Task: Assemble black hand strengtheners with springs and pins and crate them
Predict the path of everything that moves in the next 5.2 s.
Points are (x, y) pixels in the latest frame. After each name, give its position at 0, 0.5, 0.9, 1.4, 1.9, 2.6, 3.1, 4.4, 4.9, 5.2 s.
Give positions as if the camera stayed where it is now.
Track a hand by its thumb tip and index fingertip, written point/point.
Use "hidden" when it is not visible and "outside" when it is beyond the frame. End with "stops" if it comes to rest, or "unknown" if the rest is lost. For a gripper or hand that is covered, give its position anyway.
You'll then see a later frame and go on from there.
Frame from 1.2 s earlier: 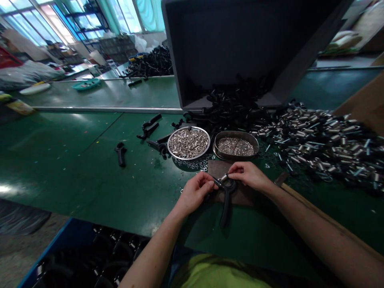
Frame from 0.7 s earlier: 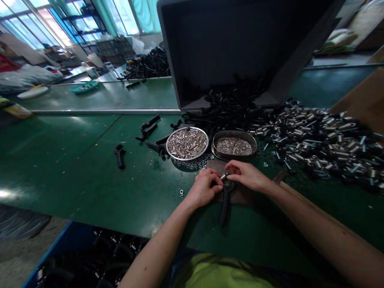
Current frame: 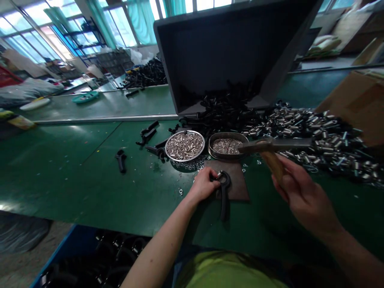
black hand strengthener with spring: (223, 189) (224, 188) (220, 192) (219, 191) (136, 188) (130, 193) stops
wooden-handled hammer: (277, 166) (246, 182) (253, 193) (263, 200) (297, 195) stops
black plastic handle with straight head: hidden hidden hidden hidden hidden hidden (199, 127) (176, 166) (202, 185) (206, 193)
steel coil spring: hidden hidden hidden hidden hidden hidden hidden (243, 181) (237, 191) (232, 190)
left hand: (218, 184)/(216, 178) (218, 183)/(215, 177) (212, 193)/(208, 189) (208, 191)/(206, 189) (141, 177)/(139, 175) (214, 120)/(212, 116) (198, 131)/(200, 127) (183, 174)/(187, 169) (219, 188)/(215, 183) (226, 195)/(222, 191)
right hand: (273, 179)/(266, 162) (248, 179)/(238, 166) (254, 194)/(239, 178) (255, 195)/(243, 181) (292, 193)/(284, 185) (263, 164)/(257, 162) (273, 138)/(270, 141) (240, 184)/(240, 180) (232, 195)/(231, 190) (229, 191)/(228, 188)

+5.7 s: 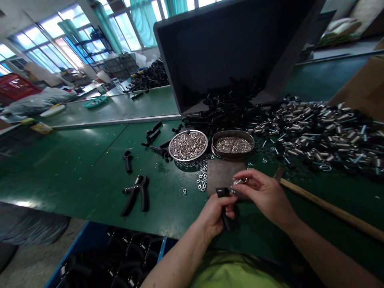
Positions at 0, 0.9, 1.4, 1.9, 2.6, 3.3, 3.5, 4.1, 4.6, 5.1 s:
black plastic handle with straight head: (224, 208) (226, 198) (229, 201) (226, 193) (211, 195) (219, 193) (215, 192) (213, 181) (222, 188) (220, 186)
steel coil spring: (239, 182) (234, 186) (234, 183) (233, 180) (222, 177) (212, 173) (208, 172) (213, 163) (226, 177) (225, 176)
left hand: (239, 198)/(233, 196) (241, 200)/(236, 197) (228, 175)/(239, 193) (236, 190)/(234, 195) (209, 175)/(215, 182) (218, 178)/(219, 184) (214, 177)/(216, 183) (228, 184)/(206, 172) (229, 197)/(220, 181) (229, 197)/(219, 180)
right hand: (232, 186)/(233, 180) (259, 154)/(260, 156) (232, 183)/(233, 185) (231, 190)/(232, 194) (274, 140)/(265, 142) (227, 178)/(222, 181) (226, 186)/(221, 178) (222, 175)/(223, 181) (194, 147)/(193, 149) (214, 157)/(211, 158)

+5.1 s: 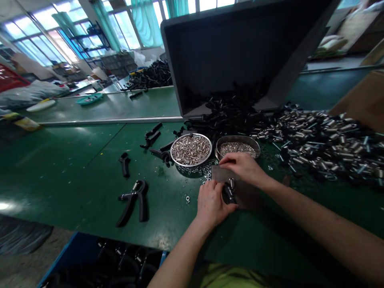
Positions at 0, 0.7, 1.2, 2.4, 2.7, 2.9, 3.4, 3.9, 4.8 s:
wooden-handled hammer: (341, 216) (341, 216) (341, 216) (341, 216) (341, 216) (341, 216) (341, 221) (309, 197) (317, 210)
black plastic handle with straight head: (227, 194) (226, 195) (229, 195) (224, 203) (227, 191) (235, 200) (232, 198) (232, 197) (250, 205)
steel coil spring: (232, 184) (232, 184) (233, 183) (230, 180) (236, 180) (240, 184) (240, 188) (239, 186) (247, 185)
adjusting screw with black knob: (233, 201) (233, 201) (234, 202) hidden hidden hidden (239, 206) (239, 204) (258, 202)
left hand: (236, 206)/(225, 188) (235, 208)/(225, 188) (235, 209)/(231, 184) (216, 179)/(227, 187) (244, 203)/(236, 182) (244, 212)/(237, 188) (241, 213)/(231, 191) (242, 212)/(231, 190) (192, 169)/(197, 161)
right hand: (222, 163)/(218, 165) (231, 186)/(223, 187) (245, 157)/(242, 156) (236, 189)/(237, 191) (239, 186)/(238, 188) (241, 188)/(240, 189) (306, 202)/(307, 204) (284, 195)/(267, 177) (250, 193)/(243, 184)

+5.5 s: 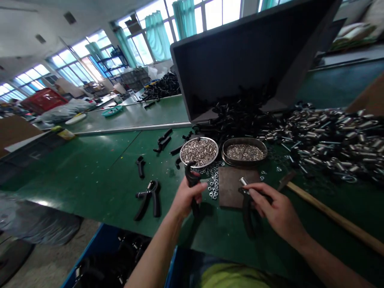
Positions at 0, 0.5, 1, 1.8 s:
black plastic handle with straight head: (248, 210) (248, 220) (249, 214) (247, 215)
steel coil spring: (244, 182) (238, 191) (239, 193) (240, 186)
adjusting screw with black knob: (266, 198) (264, 210) (260, 213) hidden
black plastic handle with hooked head: (192, 184) (226, 198) (229, 197) (231, 189)
left hand: (205, 182)/(197, 175) (255, 215)/(237, 193) (250, 217)/(232, 176) (243, 197)/(235, 174)
right hand: (250, 190)/(243, 190) (244, 199)/(239, 203) (248, 194)/(242, 205) (238, 187)/(246, 193)

